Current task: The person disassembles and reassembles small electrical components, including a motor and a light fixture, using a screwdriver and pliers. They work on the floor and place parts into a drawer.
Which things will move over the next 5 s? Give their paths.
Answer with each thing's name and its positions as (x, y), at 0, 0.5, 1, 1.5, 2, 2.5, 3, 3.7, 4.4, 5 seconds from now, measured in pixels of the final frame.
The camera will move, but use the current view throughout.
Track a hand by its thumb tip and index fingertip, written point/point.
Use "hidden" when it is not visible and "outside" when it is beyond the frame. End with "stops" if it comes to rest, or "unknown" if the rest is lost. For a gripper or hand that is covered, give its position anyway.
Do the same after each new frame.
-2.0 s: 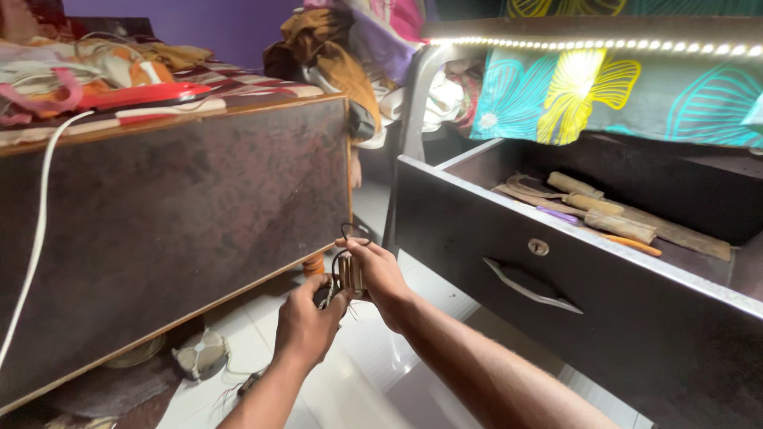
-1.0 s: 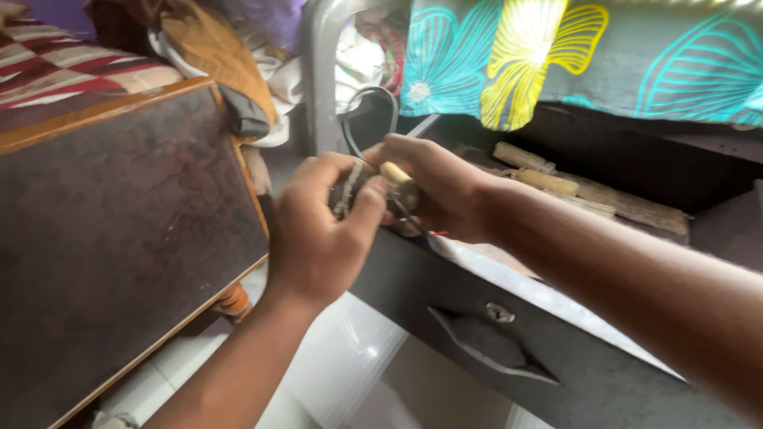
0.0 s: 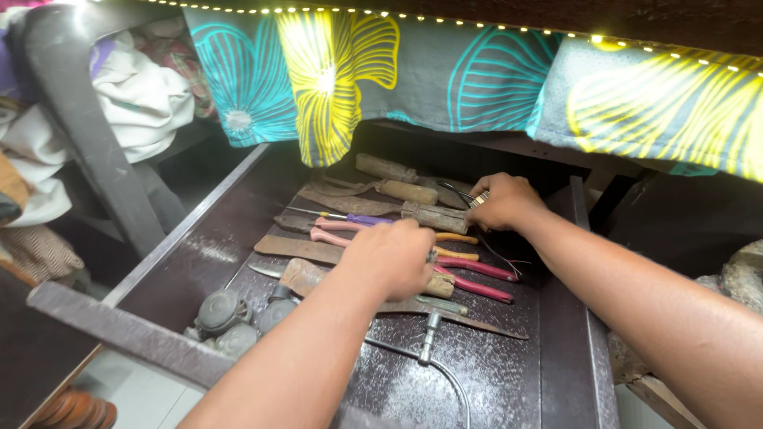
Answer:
small ribbed metal motor with black wire: (479, 205) (495, 233) (490, 243) (490, 231) stops
dark cloth with pale edging: (432, 254) (435, 250) (436, 246) (438, 244) (437, 246) hidden hidden hidden outside outside
left hand: (427, 266)/(420, 248) (430, 262)/(424, 242) (432, 256)/(425, 239) (433, 254)/(427, 237) (431, 260)/(426, 240) (422, 258)/(424, 238) (404, 252)/(405, 237) (384, 268)/(385, 251) outside outside
right hand: (468, 223)/(473, 201) (474, 227)/(494, 215) (471, 224)/(500, 212) (479, 213)/(496, 203) (471, 215)/(488, 216) (467, 206)/(496, 178) (417, 264)/(432, 240) (413, 303)/(412, 256) (284, 313)/(327, 280) outside

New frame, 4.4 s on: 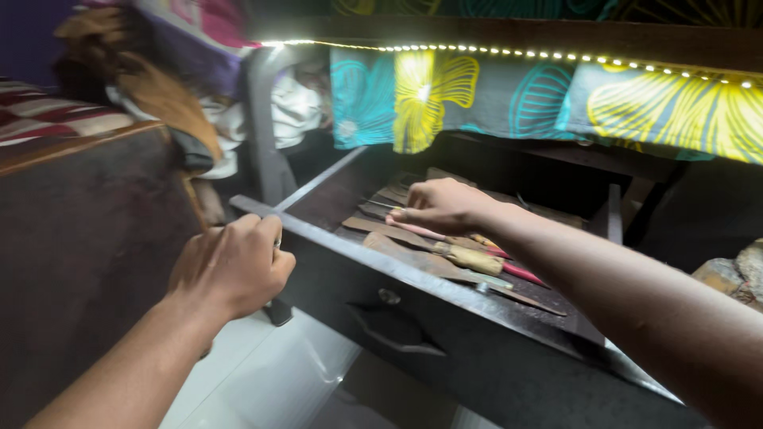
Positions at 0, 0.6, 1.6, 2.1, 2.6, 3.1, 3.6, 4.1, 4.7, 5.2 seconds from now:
dark cloth with pale edging: (278, 242) outside outside outside outside outside outside outside outside outside
left hand: (279, 253)/(267, 252) outside outside outside outside outside outside outside outside outside
right hand: (392, 221)/(415, 218) (150, 402)/(153, 336) outside outside outside outside outside outside outside outside

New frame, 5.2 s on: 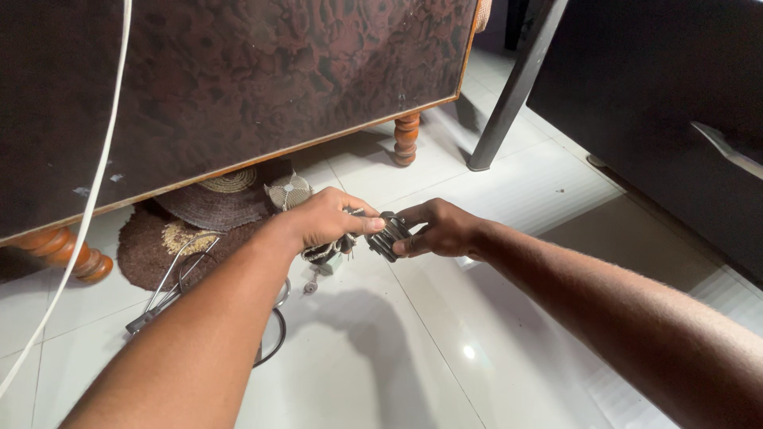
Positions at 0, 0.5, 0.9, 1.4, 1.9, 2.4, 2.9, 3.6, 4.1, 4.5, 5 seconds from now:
small ribbed metal motor with thin red wires: (387, 235) (395, 212) (412, 206) (410, 203) (416, 190) (410, 189) (409, 192) (400, 190) stops
dark cloth with pale edging: (330, 247) (356, 205) (388, 206) (385, 192) (393, 210) (383, 198) (384, 190) (369, 183) (378, 183) stops
left hand: (382, 226)/(381, 223) (357, 176)/(363, 181) (397, 194)/(396, 182) (387, 182)/(384, 179) (394, 198)/(391, 196) (380, 186)/(390, 184) (388, 182)/(390, 183) (362, 179)/(371, 173) (381, 168)/(367, 169) (393, 182)/(374, 163) (390, 175)/(370, 163)
right hand: (396, 250)/(385, 232) (396, 213)/(400, 208) (406, 168)/(419, 189) (397, 185)/(412, 187) (402, 170)/(416, 179) (394, 169)/(402, 176) (418, 167)/(396, 184) (404, 161)/(396, 165) (408, 151)/(398, 166) (400, 159)/(384, 175) (399, 156)/(392, 163)

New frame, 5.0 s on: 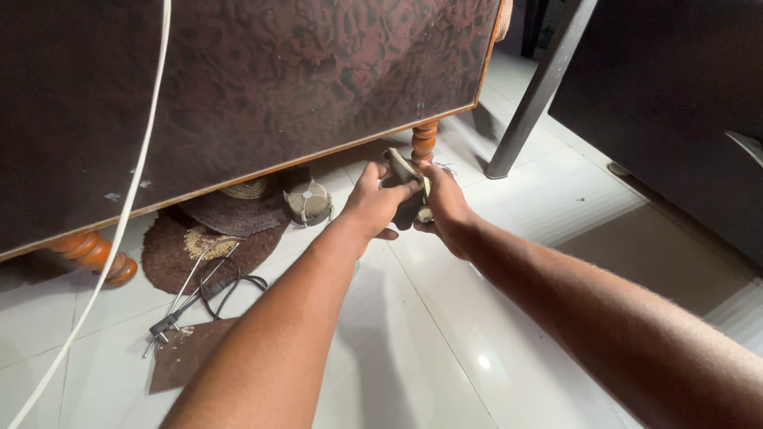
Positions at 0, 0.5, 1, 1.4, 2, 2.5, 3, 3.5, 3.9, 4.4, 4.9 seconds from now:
small ribbed metal motor with thin red wires: (426, 203) (418, 200) (433, 205) (430, 209) (436, 215) (430, 204) (426, 196) (408, 203) (410, 211) stops
dark cloth with pale edging: (405, 191) (393, 190) (414, 194) (403, 194) (414, 205) (399, 180) (398, 186) (378, 189) (386, 182) (399, 201) (391, 219)
left hand: (417, 184)/(397, 172) (400, 176)/(395, 175) (427, 203)/(400, 190) (413, 189)/(400, 188) (432, 209)/(421, 219) (415, 187)/(404, 193) (408, 175)/(410, 184) (385, 175)/(376, 196) (394, 180)/(375, 164) (405, 196)/(402, 208) (396, 195)/(398, 228)
right hand: (426, 165)/(418, 173) (418, 162)/(419, 178) (436, 160)/(414, 189) (431, 160)/(411, 185) (431, 157)/(413, 178) (426, 180)/(419, 183) (430, 177)/(415, 178) (395, 224)/(401, 210) (403, 232)/(406, 220) (404, 229)/(419, 214) (412, 225)/(419, 190)

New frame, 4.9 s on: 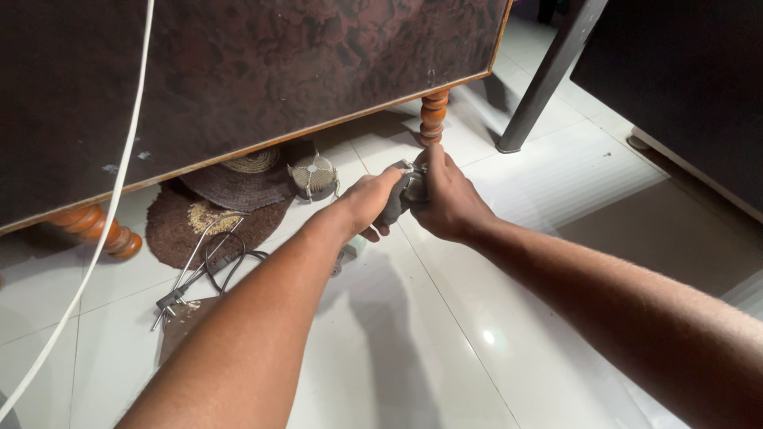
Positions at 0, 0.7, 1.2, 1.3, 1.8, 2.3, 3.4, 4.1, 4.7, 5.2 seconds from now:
small ribbed metal motor with thin red wires: (416, 186) (419, 186) (405, 192) (404, 187) (412, 186) (414, 181) (414, 184) (417, 181) (439, 159) (534, 123)
dark cloth with pale edging: (396, 194) (400, 189) (387, 207) (384, 204) (384, 203) (387, 195) (383, 181) (389, 173) (370, 183) (456, 171)
left hand: (401, 169)/(403, 204) (409, 180)/(399, 186) (385, 177)/(388, 209) (384, 175)/(390, 206) (396, 191)/(395, 193) (395, 187)/(387, 184) (397, 176)/(393, 187) (401, 169)/(391, 166) (372, 149)/(377, 166) (488, 144)/(486, 117)
right hand: (418, 201)/(426, 164) (415, 206)/(425, 173) (405, 207)/(406, 167) (398, 211)/(411, 165) (400, 210)/(414, 169) (406, 208)/(413, 166) (402, 205)/(403, 169) (402, 208)/(419, 158) (433, 187)/(446, 143) (515, 154)/(547, 93)

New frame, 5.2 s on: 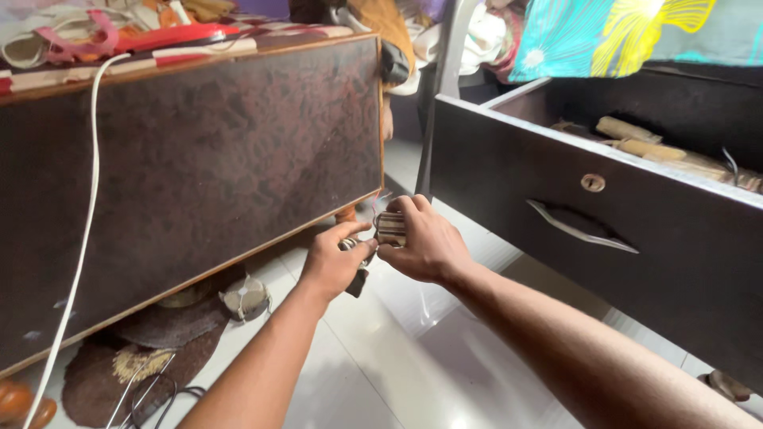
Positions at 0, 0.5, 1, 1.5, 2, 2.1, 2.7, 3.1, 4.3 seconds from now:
small ribbed metal motor with thin red wires: (391, 229) (473, 160) (640, 105) (703, 159) (721, 183) (727, 188) (737, 194) (729, 196) (733, 199)
dark cloth with pale edging: (355, 267) (435, 201) (547, 98) (643, 113) (660, 139) (666, 141) (683, 145) stops
left hand: (371, 245)/(368, 228) (453, 173)/(451, 154) (568, 97)/(568, 90) (650, 120)/(644, 120) (663, 143)/(664, 144) (663, 147)/(661, 148) (682, 148)/(676, 150) stops
right hand: (384, 250)/(395, 210) (459, 185)/(476, 151) (621, 124)/(642, 109) (700, 174)/(706, 147) (707, 174)/(750, 168) (713, 178)/outside (723, 172)/(748, 162) (716, 176)/(740, 177) (734, 203)/(743, 197)

